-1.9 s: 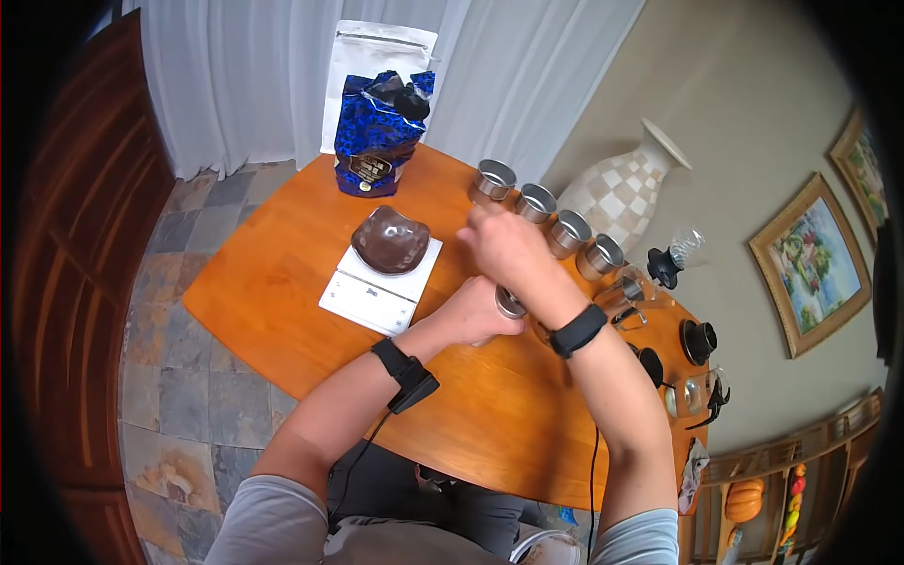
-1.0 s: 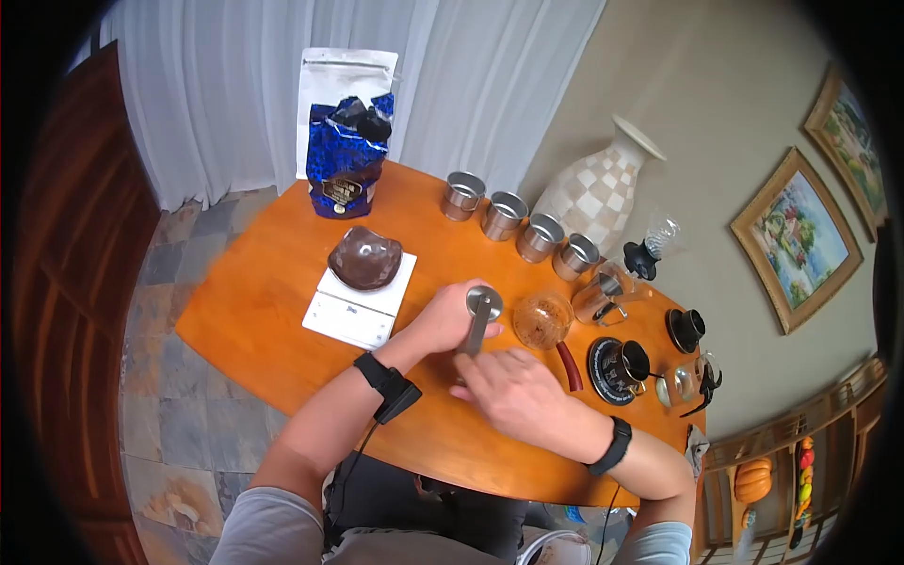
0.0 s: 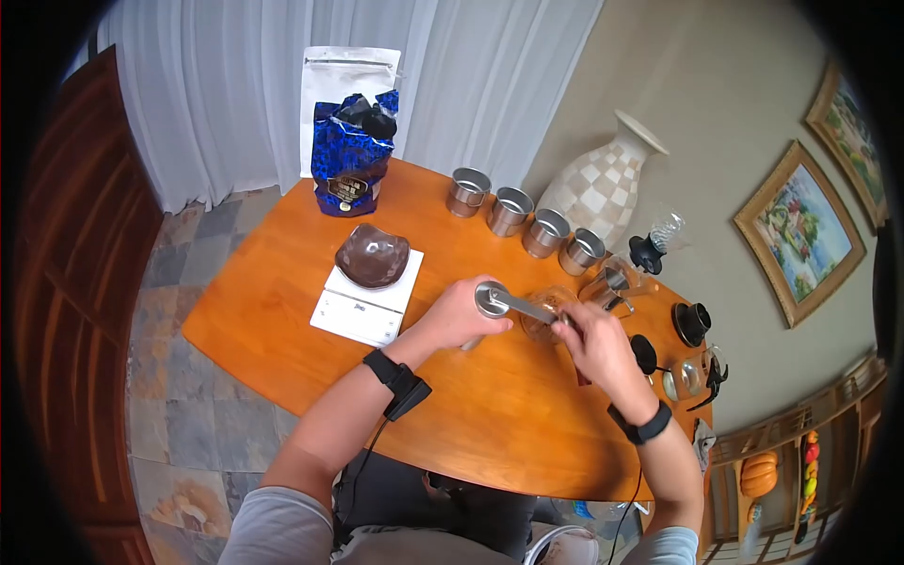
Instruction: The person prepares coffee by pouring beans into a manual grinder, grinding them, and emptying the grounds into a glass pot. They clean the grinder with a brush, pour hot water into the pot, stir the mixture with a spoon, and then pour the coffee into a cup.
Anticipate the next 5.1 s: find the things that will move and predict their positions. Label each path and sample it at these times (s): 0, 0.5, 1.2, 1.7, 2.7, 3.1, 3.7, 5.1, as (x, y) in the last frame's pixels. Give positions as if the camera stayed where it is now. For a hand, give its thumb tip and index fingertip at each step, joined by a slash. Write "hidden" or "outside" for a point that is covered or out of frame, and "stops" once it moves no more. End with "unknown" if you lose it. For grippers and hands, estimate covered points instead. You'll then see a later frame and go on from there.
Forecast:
metal grinder crank handle: (528, 308) (524, 299) (519, 287) (490, 326) (526, 305) (482, 320) (496, 268) (495, 267)
right hand: (558, 327)/(563, 312) (426, 350)/(423, 325) (544, 280)/(551, 268) (478, 386)/(480, 360) (557, 320)/(566, 308) (454, 374)/(459, 352) (496, 241)/(505, 237) (494, 240)/(501, 233)

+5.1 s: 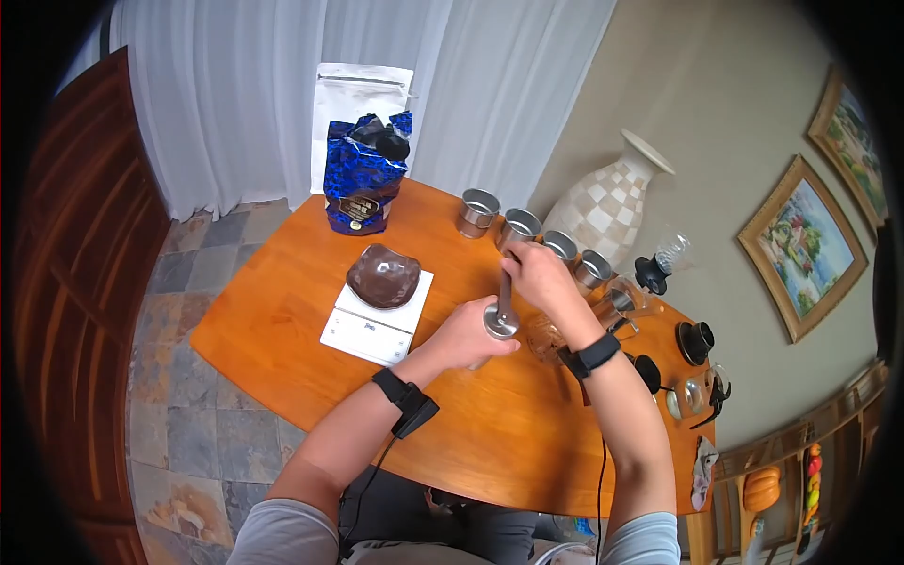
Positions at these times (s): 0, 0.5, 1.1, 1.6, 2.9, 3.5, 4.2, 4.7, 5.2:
metal grinder crank handle: (504, 290) (525, 343) (526, 320) (526, 304) (510, 338) (494, 347) (505, 289) (530, 343) hidden
right hand: (504, 263)/(510, 256) (546, 385)/(554, 367) (423, 305)/(424, 285) (544, 292)/(550, 282) (522, 394)/(516, 356) (504, 416)/(483, 381) (505, 262)/(509, 258) (553, 379)/(563, 365) (422, 346)/(430, 326)

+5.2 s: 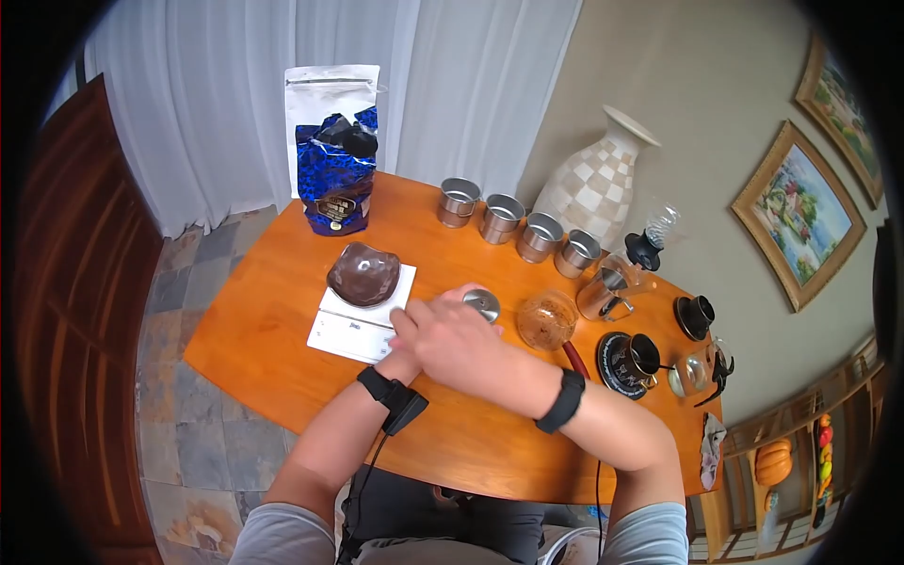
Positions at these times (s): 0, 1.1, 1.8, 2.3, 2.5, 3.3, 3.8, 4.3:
metal grinder crank handle: hidden (485, 339) (483, 278) (509, 333) (480, 338) (504, 286) (482, 335) hidden
right hand: (401, 342)/(407, 322) (492, 398)/(496, 377) (477, 248)/(488, 242) (535, 377)/(541, 357) (475, 403)/(479, 377) (519, 268)/(530, 266) (480, 399)/(485, 374) (417, 258)/(431, 251)

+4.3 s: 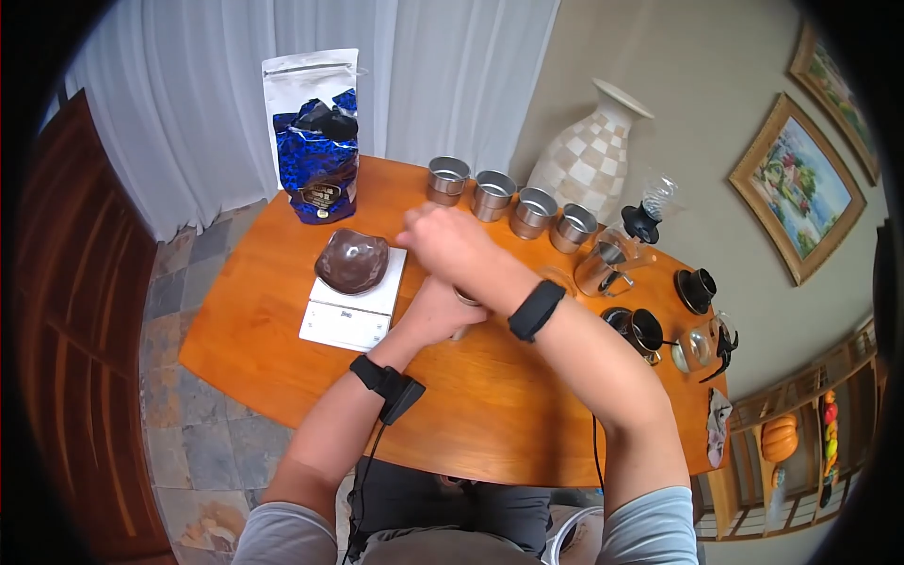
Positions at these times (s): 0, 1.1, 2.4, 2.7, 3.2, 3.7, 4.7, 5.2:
steel manual coffee grinder body: (463, 308) (464, 303) (463, 307) (458, 301) (459, 300) (479, 315) (497, 311) (487, 312)
metal grinder crank handle: hidden (517, 281) (465, 362) (465, 365) (446, 370) stops
round steel grinder lid: (466, 295) (468, 283) (467, 281) (462, 276) (460, 276) (465, 280) (489, 280) (479, 282)
left hand: (495, 305)/(489, 279) (491, 311)/(481, 287) (489, 309)/(481, 286) (484, 302)/(475, 283) (483, 303)/(474, 279) (492, 304)/(486, 279) (502, 309)/(507, 270) (505, 306)/(499, 275)
right hand: (404, 241)/(418, 232) (524, 318)/(541, 319) (493, 372)/(494, 356) (479, 386)/(484, 371) (451, 359)/(459, 352) (500, 342)/(500, 313) (480, 354)/(480, 334) (477, 351)/(480, 334)

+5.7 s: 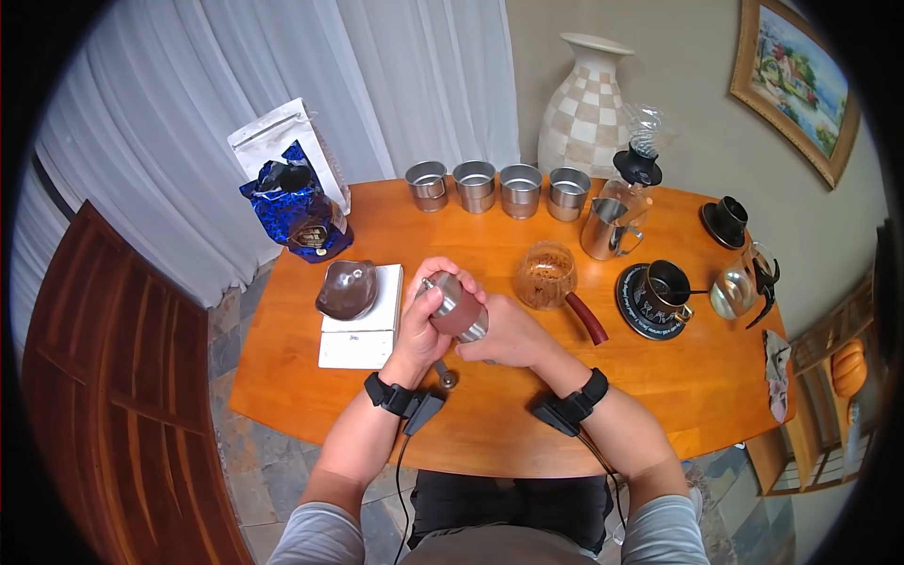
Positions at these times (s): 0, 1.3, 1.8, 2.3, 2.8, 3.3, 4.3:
steel manual coffee grinder body: (458, 311) (463, 322) (474, 335) (483, 339) (474, 340) (472, 335) (480, 332)
round steel grinder lid: (435, 290) (434, 311) (403, 313) (405, 315) (412, 318) (415, 317) (417, 309)
left hand: (433, 293)/(452, 269) (472, 332)/(462, 290) (377, 366)/(444, 291) (382, 369)/(443, 289) (396, 371)/(445, 294) (386, 378)/(444, 295) (392, 355)/(452, 286)
right hand: (461, 350)/(466, 328) (463, 354)/(455, 314) stops

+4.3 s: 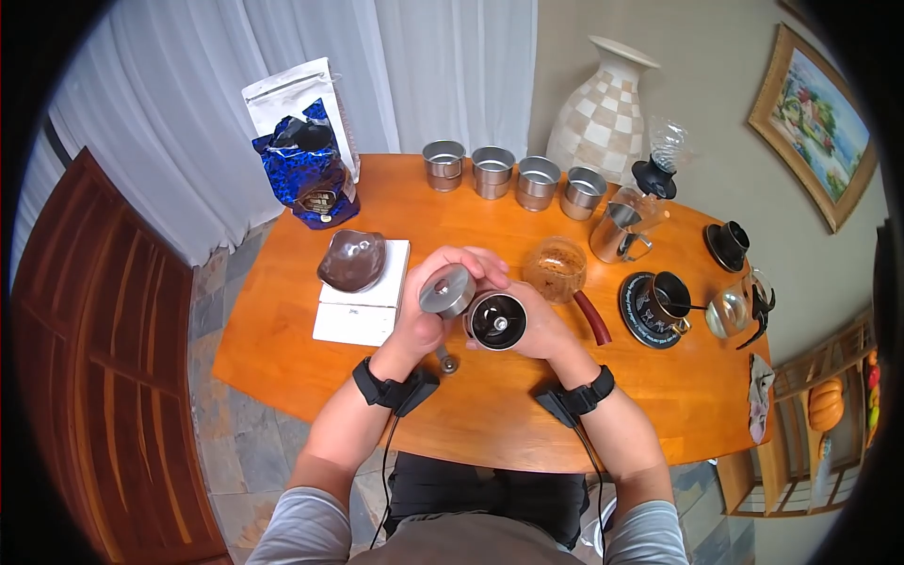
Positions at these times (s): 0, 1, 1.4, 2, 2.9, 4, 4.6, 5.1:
steel manual coffee grinder body: (494, 319) (489, 295) (489, 295) (490, 287) (472, 285) (477, 317) (471, 288) (477, 302)
round steel grinder lid: (446, 290) (467, 270) (467, 271) (476, 267) (454, 257) (456, 274) (451, 260) (451, 257)
left hand: (420, 336)/(480, 270) (483, 298)/(485, 252) (488, 284)/(489, 257) (489, 294)/(496, 243) (483, 283)/(482, 251) (469, 326)/(492, 278) (484, 286)/(480, 251) (467, 282)/(480, 255)
right hand: (470, 341)/(464, 301) (473, 327)/(484, 290) (474, 321)/(484, 283) (472, 322)/(483, 283) (470, 335)/(475, 320) (471, 364)/(456, 343) (459, 324)/(479, 292) (486, 315)/(462, 321)

